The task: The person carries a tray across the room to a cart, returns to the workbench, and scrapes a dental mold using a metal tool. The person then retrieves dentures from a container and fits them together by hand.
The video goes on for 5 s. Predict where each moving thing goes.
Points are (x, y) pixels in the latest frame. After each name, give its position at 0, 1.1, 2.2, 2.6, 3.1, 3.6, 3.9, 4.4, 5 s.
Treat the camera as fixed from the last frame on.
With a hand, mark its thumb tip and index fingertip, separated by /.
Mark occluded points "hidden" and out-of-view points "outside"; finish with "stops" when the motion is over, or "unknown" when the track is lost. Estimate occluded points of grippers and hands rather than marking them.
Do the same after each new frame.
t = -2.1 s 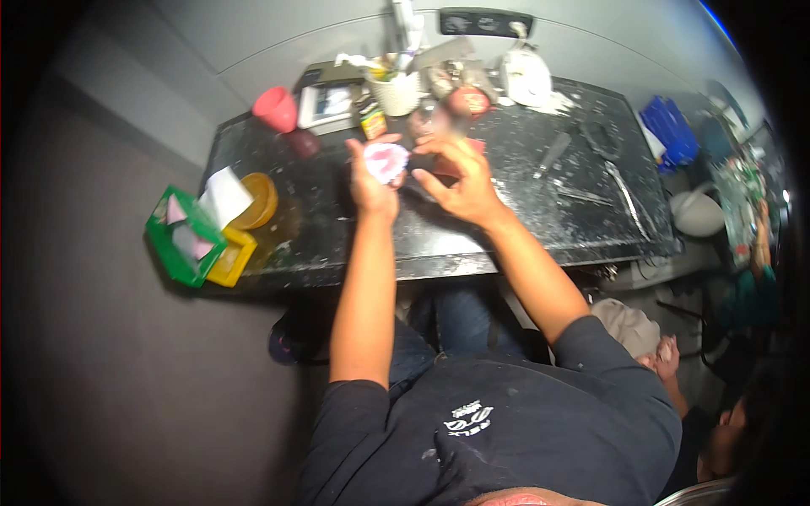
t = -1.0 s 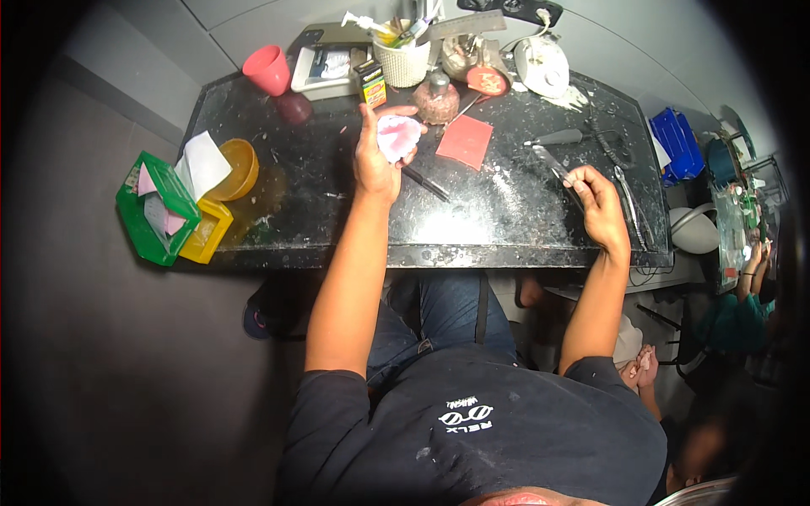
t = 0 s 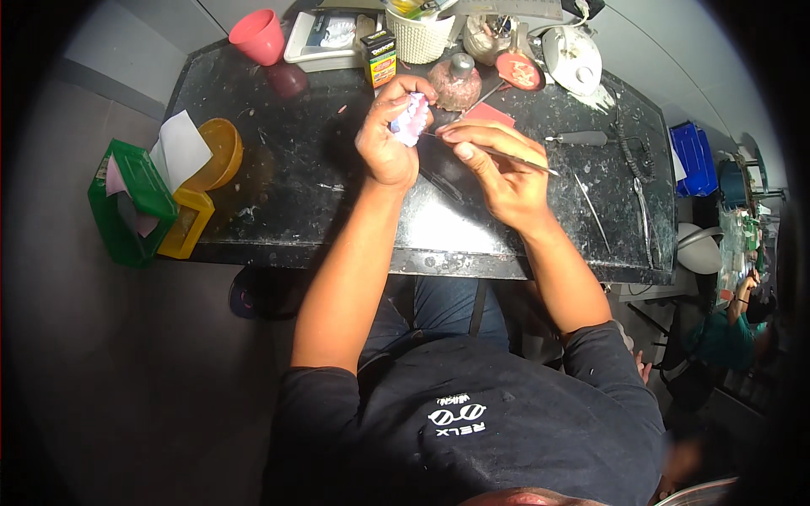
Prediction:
blue dental mold with pink wax: (410, 119) (426, 125) (423, 136) (423, 136) (419, 134) (422, 135) (422, 136) (417, 133) (426, 134)
left hand: (391, 94)/(427, 87) (405, 88)/(442, 92) (411, 95)/(450, 106) (412, 95)/(446, 104) (404, 95)/(435, 100) (413, 96)/(437, 104) (406, 95)/(435, 104) (407, 96)/(429, 103) (415, 96)/(438, 103)
right hand: (458, 143)/(452, 134) (456, 143)/(455, 134) (451, 160)/(454, 149) (450, 161)/(451, 150) (447, 157)/(445, 147) (461, 151)/(452, 145) (460, 153)/(452, 148) (449, 157)/(442, 148) (461, 144)/(451, 141)

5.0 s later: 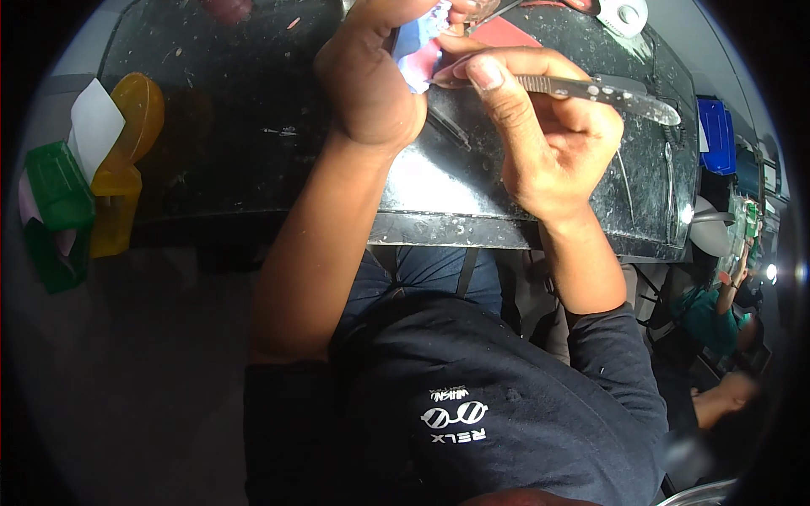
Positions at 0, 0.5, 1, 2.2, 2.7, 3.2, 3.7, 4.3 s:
blue dental mold with pink wax: (420, 48) (420, 48) (422, 43) (421, 38) (430, 42) (432, 42) stops
right hand: (482, 68)/(464, 62) (496, 68)/(479, 57) (498, 65)/(478, 48) (491, 66)/(466, 51) (491, 60)/(478, 46) (488, 60)/(479, 52) (487, 60)/(473, 45) (482, 63)/(473, 46)

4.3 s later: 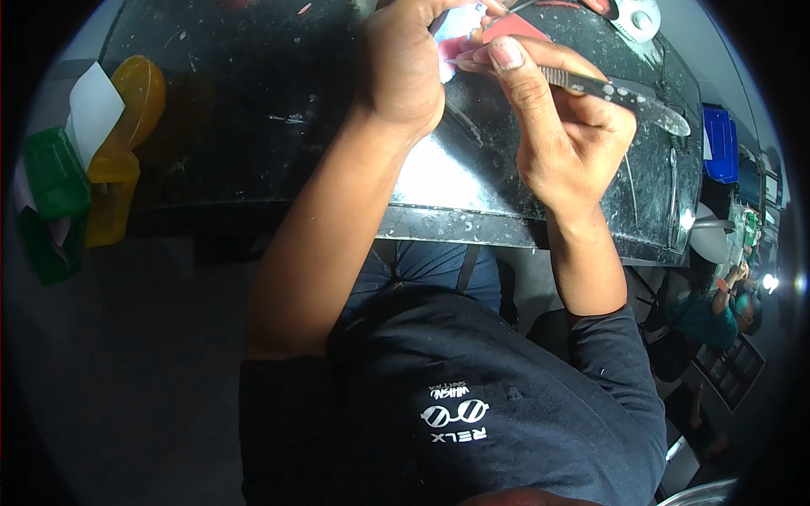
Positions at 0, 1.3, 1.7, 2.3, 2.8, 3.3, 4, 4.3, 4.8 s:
blue dental mold with pink wax: (456, 38) (462, 41) (462, 42) (382, 15) outside (487, 20) (485, 22) (486, 35) (485, 43)
flat metal scalpel: (573, 82) (577, 81) (577, 75) (568, 24) (499, 123) stops
left hand: outside/(481, 0) outside/(492, 12) outside/(492, 14) outside outside (497, 11)/outside (482, 15)/outside (481, 22)/(476, 1) (485, 26)/(482, 9)
right hand: (504, 59)/(494, 41) (505, 63)/(499, 48) (511, 57)/(499, 48) (516, 37)/(521, 89) (488, 37)/(504, 55) (490, 30)/(485, 17) (495, 31)/(499, 37) (500, 28)/(491, 20) (505, 22)/(493, 37)

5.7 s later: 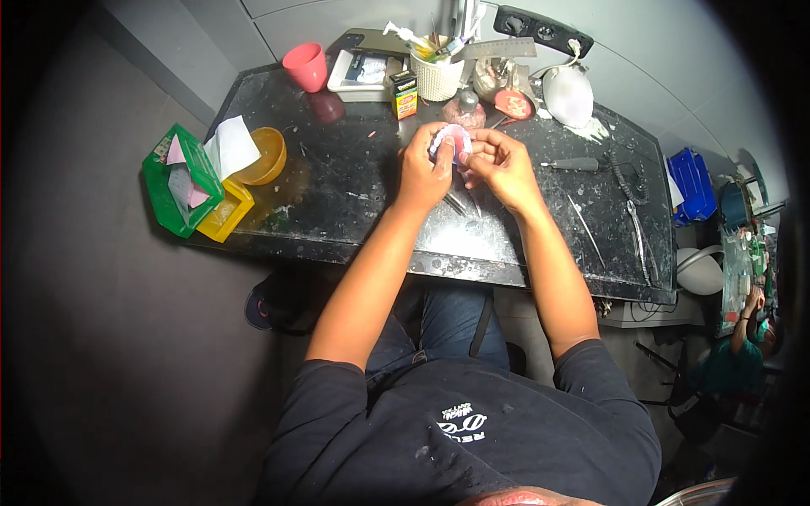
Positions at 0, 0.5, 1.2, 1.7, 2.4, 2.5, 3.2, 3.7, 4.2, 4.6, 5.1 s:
blue dental mold with pink wax: (451, 145) (460, 147) (466, 150) (464, 150) (471, 142) (473, 141) (569, 218) stops
left hand: (449, 133)/(446, 126) (449, 143)/(459, 136) (446, 159)/(466, 128) (443, 160)/(465, 129) (440, 140)/(462, 121) (435, 135)/(457, 121) (421, 139)/(416, 136) (426, 169)/(415, 147) (425, 176)/(422, 155) (430, 180)/(425, 160) (429, 188)/(426, 170)
right hand: (466, 150)/(462, 136) (475, 145)/(474, 135) (480, 156)/(491, 135) (479, 155)/(487, 134) (487, 138)/(486, 130) (491, 135)/(490, 128) (574, 220)/(590, 205) (590, 261)/(618, 248) (546, 282)/(601, 262) (556, 282)/(600, 268) (550, 273)/(602, 275)

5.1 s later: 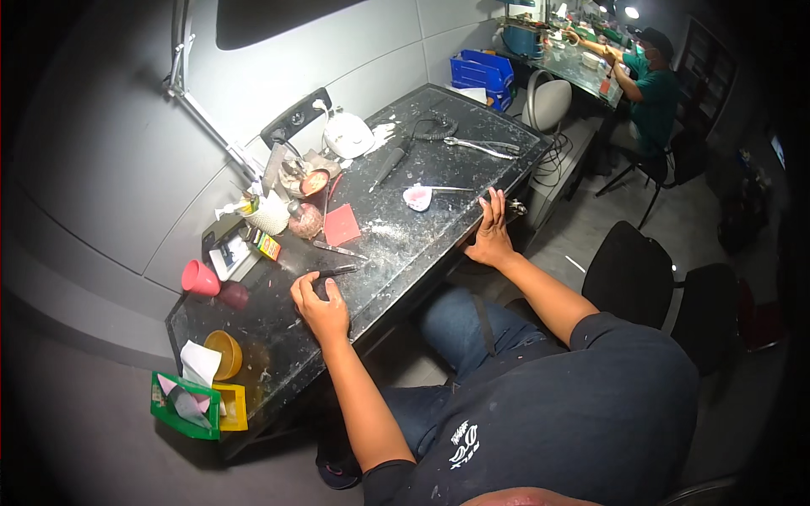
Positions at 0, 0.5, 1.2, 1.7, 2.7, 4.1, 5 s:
pink paper slip: hidden hidden (481, 66) (481, 66) (481, 66) (481, 66) (454, 71)
left hand: (329, 279)/(316, 271) (330, 279)/(320, 272) (405, 191)/(397, 181) (538, 99)/(514, 85) (558, 112)/(548, 116) (452, 77)/(441, 80) (465, 88)/(461, 74)
right hand: (461, 237)/(483, 195) (472, 245)/(485, 195) (589, 255)/(605, 241) (592, 255)/(606, 241) (601, 244)/(612, 232) unknown

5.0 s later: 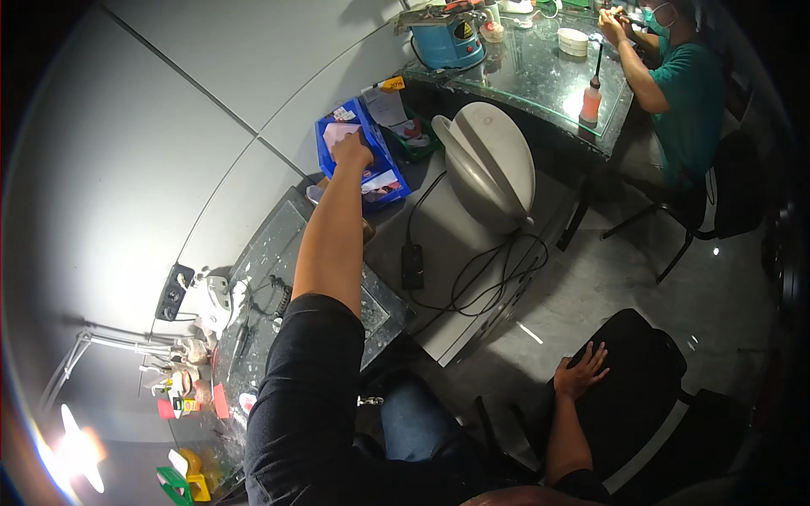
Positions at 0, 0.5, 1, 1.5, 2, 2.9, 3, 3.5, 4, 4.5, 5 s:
pink paper slip: (338, 137) (310, 125) (337, 135) (319, 146) (319, 146) (319, 146) hidden hidden hidden hidden hidden
upper denture with pink palate: hidden (329, 125) (314, 133) (279, 294) (299, 456) (269, 455) (273, 448) (276, 450) (277, 453) (261, 449) (261, 457)
U-shaped lower denture: hidden (334, 107) (323, 105) (290, 254) (309, 432) (300, 433) (310, 431) (308, 424) (300, 444) (292, 453) (291, 450)
left hand: (364, 152)/(358, 129) (326, 118)/(325, 109) (313, 122)/(305, 114) (268, 280)/(272, 266) (292, 449)/(296, 431) (268, 457)/(262, 437) (275, 452)/(267, 432) (256, 440)/(266, 429) (258, 435)/(270, 423) (239, 448)/(253, 421) (236, 461)/(249, 422)
right hand: (571, 356)/(594, 339) (572, 356)/(594, 338) (574, 354)/(594, 337) (569, 350)/(594, 331) (345, 450)/(327, 429) (300, 434)/(297, 424) (309, 431)/(306, 418) (322, 410)/(303, 415) (310, 426)/(287, 428) (302, 435)/(275, 432) (299, 434)/(272, 427)

